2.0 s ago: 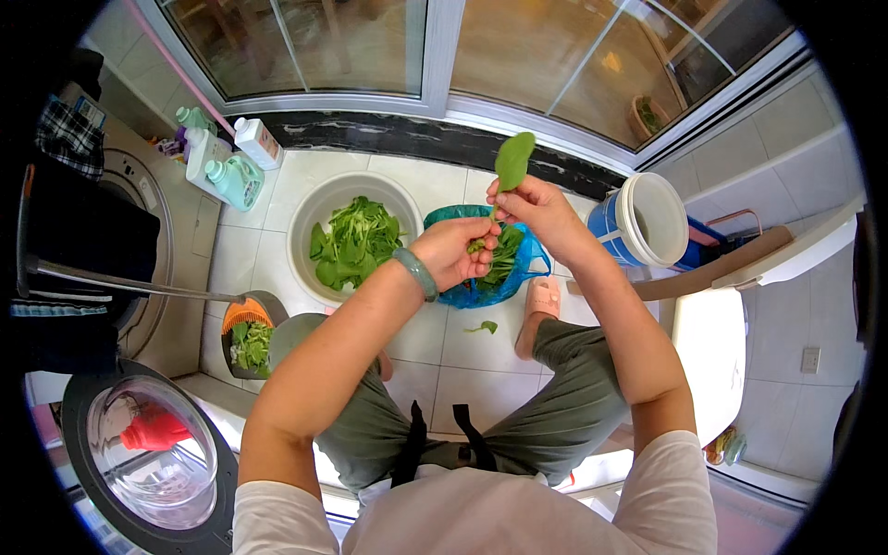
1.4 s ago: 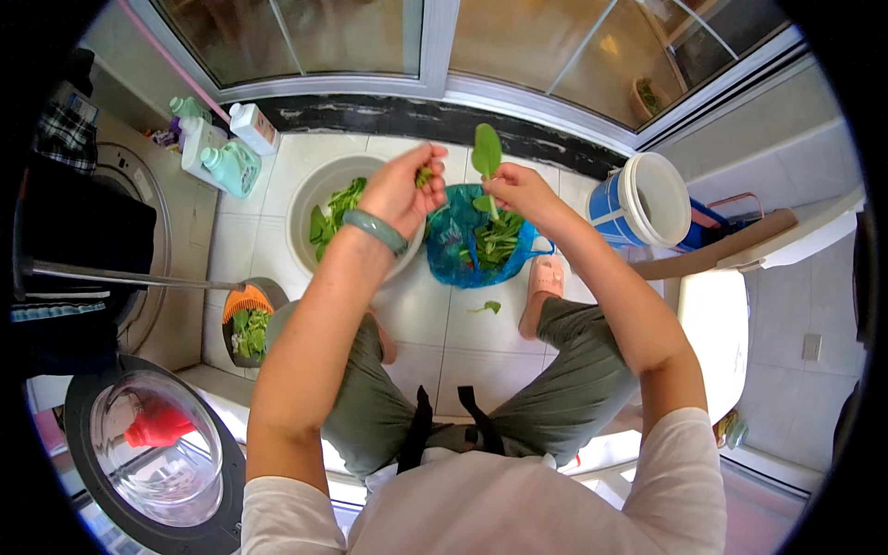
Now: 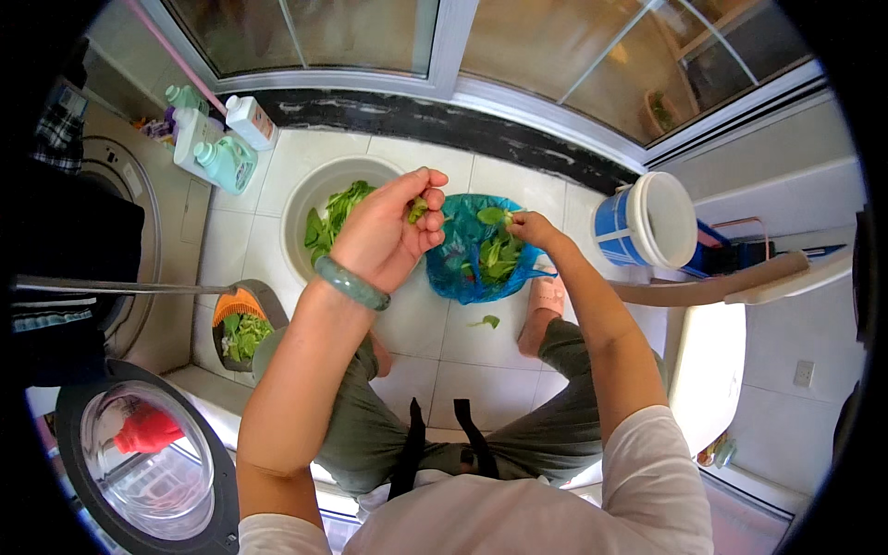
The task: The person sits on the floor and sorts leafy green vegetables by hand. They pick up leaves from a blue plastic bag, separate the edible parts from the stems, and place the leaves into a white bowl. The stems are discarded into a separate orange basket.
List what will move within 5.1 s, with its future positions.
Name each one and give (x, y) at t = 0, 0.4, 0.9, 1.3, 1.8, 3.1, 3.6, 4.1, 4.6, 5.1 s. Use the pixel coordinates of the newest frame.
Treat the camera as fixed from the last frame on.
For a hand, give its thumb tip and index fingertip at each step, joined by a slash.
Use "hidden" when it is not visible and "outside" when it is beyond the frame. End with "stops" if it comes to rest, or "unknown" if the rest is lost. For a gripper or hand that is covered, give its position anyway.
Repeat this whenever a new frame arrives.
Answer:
handful of green stem trimmings: (416, 210) hidden hidden hidden hidden hidden hidden hidden (409, 191) (426, 198)
leafy green sprig: (505, 230) (535, 248) (506, 266) (525, 279) (515, 271) (540, 269) hidden hidden hidden hidden
left hand: (421, 171)/(441, 182) (495, 190)/(501, 193) (510, 206)/(498, 211) (507, 204)/(503, 210) (505, 198)/(508, 203) (490, 190)/(493, 197) (524, 188)/(527, 185) (420, 156)/(417, 141) (408, 170)/(416, 164) (426, 177)/(437, 172)
right hand: (508, 231)/(511, 230) (531, 207)/(516, 213) (517, 213)/(508, 214) (511, 214)/(506, 225) (517, 204)/(502, 215) (518, 197)/(507, 207) (435, 201)/(431, 202) (471, 208)/(470, 210) (504, 262)/(499, 251) (498, 248)/(498, 243)

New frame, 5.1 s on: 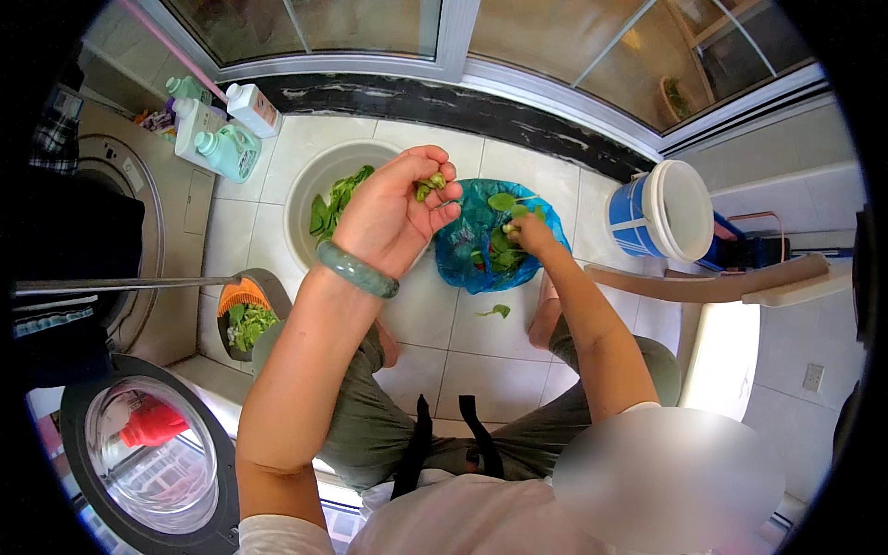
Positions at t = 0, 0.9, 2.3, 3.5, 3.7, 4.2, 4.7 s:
handful of green stem trimmings: (430, 185) hidden hidden hidden hidden (465, 231) (463, 212)
leafy green sprig with thick stalk: (508, 239) (516, 255) (530, 245) (525, 266) (513, 266) (544, 259) (522, 245)
left hand: (430, 162)/(442, 156) (501, 189)/(509, 194) (496, 202)/(498, 203) (502, 202)/(498, 210) (502, 205)/(496, 215) (501, 200)/(506, 205) (495, 215)/(498, 211)
right hand: (511, 236)/(510, 230) (529, 199)/(507, 213) (509, 226)/(508, 203) (511, 214)/(503, 225) (510, 217)/(507, 221) (521, 193)/(508, 203) (508, 220)/(504, 226)

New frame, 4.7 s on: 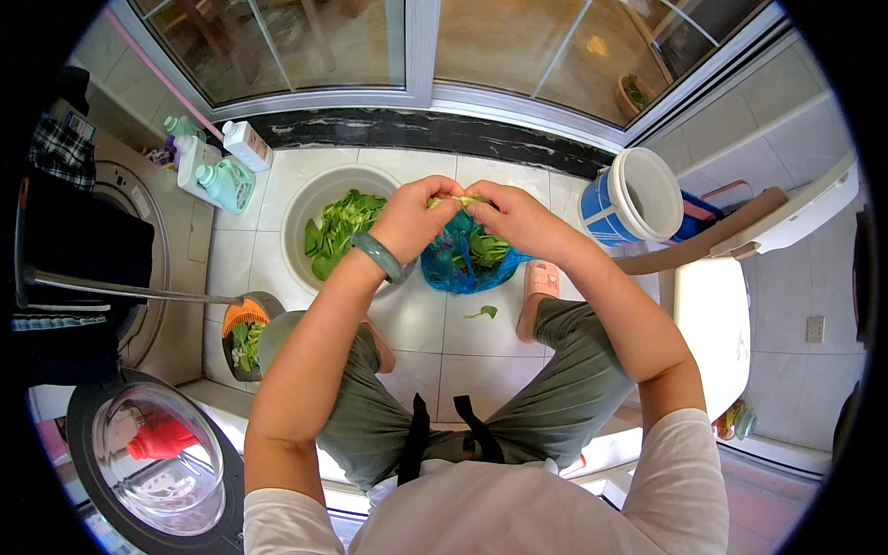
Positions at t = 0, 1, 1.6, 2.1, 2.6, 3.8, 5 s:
handful of green stem trimmings: (433, 204) (422, 191) (426, 158) (335, 228) (278, 280) hidden hidden
leafy green sprig with thick stalk: (486, 226) (502, 235) (491, 222) hidden hidden hidden hidden
left hand: (459, 203)/(462, 201) (431, 171)/(443, 167) (427, 137)/(435, 143) (454, 102)/(462, 104) (266, 272)/(275, 268) (472, 198)/(465, 180) (445, 271)/(446, 244)
right hand: (471, 206)/(469, 214) (479, 185)/(466, 186) (482, 176)/(472, 167) (387, 165)/(398, 174) (543, 189)/(541, 188) (504, 243)/(504, 246) (492, 213)/(495, 212)

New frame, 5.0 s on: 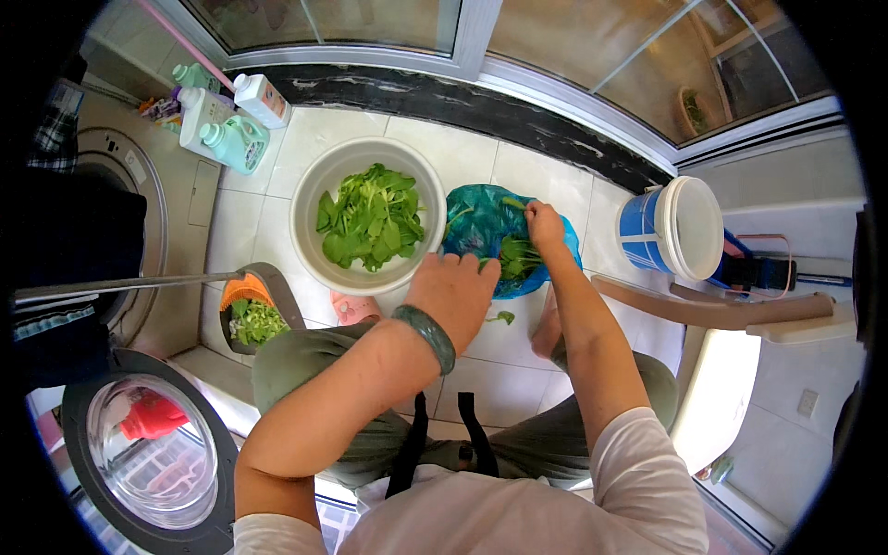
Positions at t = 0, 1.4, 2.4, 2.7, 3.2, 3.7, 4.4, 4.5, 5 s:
leafy green sprig with pale stems: hidden hidden (538, 239) (558, 235) (567, 252) (544, 280) (591, 256) (579, 253) (555, 272)
small torn green leaf: hidden hidden hidden hidden hidden (550, 195) (503, 204) (516, 212) (525, 236)
left hand: (477, 301)/(483, 270) (250, 292)/(228, 263) (491, 322)/(505, 301) (494, 282)/(503, 254) (558, 264)/(561, 223) (545, 215)/(554, 212) (497, 185)/(508, 185) (515, 191)/(517, 198) (547, 203)/(544, 211)
right hand: (528, 213)/(531, 211) (534, 237)/(537, 241) (546, 245)/(547, 234) (561, 226)/(568, 224) (578, 227)/(567, 232) (584, 219)/(566, 214) (614, 192)/(600, 195) (606, 192)/(593, 196) (555, 221)/(546, 220)

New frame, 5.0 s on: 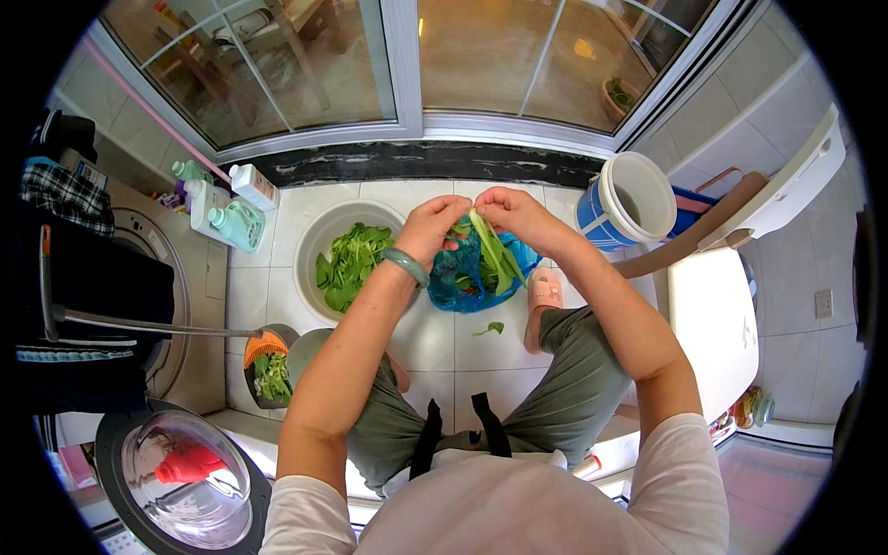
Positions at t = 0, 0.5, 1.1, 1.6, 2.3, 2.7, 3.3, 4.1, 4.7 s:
leafy green sprig with pale stems: (491, 250) (488, 267) (492, 253) (500, 268) (504, 259) (507, 263) (505, 260) hidden hidden
small torn green leaf: (459, 229) (459, 239) (455, 231) (458, 242) (458, 242) (458, 242) (469, 219) (486, 184) (290, 224)
left hand: (465, 200)/(469, 209) (467, 211)/(474, 216) (463, 204)/(460, 214) (467, 215)/(465, 225) (465, 211)/(467, 218) (464, 210)/(459, 221) (469, 210)/(466, 218) (459, 167)/(469, 170) (275, 232)/(280, 222)
right hand: (478, 212)/(474, 215) (476, 220)/(473, 233) (477, 206)/(472, 214) (472, 226)/(471, 230) (475, 217)/(474, 232) (467, 225)/(466, 238) (476, 223)/(474, 229) (385, 209)/(398, 214) (502, 262)/(501, 266)

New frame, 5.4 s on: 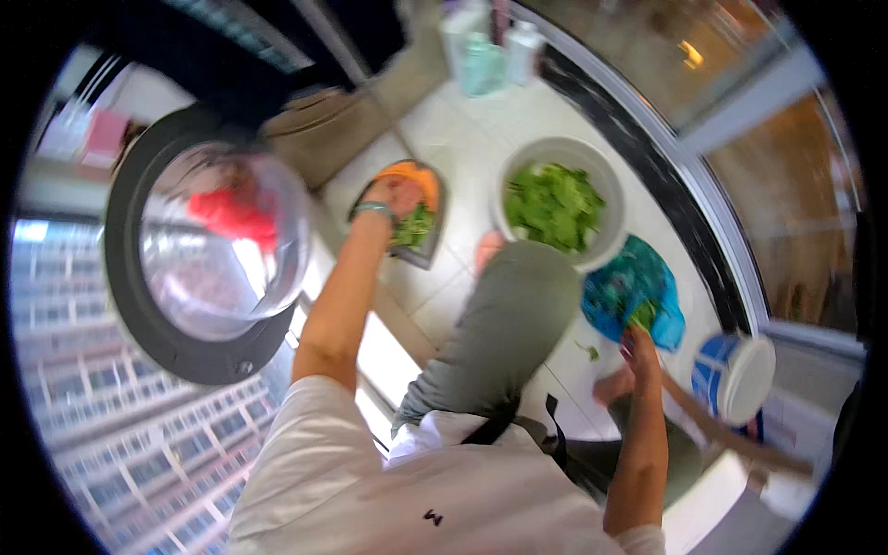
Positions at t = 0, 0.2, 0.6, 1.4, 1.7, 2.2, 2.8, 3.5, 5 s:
slender green leaf with thin stem: hidden hidden hidden hidden hidden (617, 301) (658, 336) (726, 268) (746, 264)
left hand: (379, 183)/(389, 187) (423, 156)/(435, 159) (720, 300)/(724, 293) (668, 319)/(683, 310) (663, 321)/(678, 312) (653, 316)/(668, 309) (670, 297)/(675, 291) (676, 289)/(689, 274) (720, 233)/(724, 234)
right hand: (630, 320)/(625, 321) (631, 322)/(627, 321) (658, 306)/(651, 304) (622, 324)/(621, 326) (636, 308)/(637, 309) (623, 296)/(625, 297) (675, 303)/(672, 307) (755, 277)/(749, 277) (782, 310)/(784, 298)

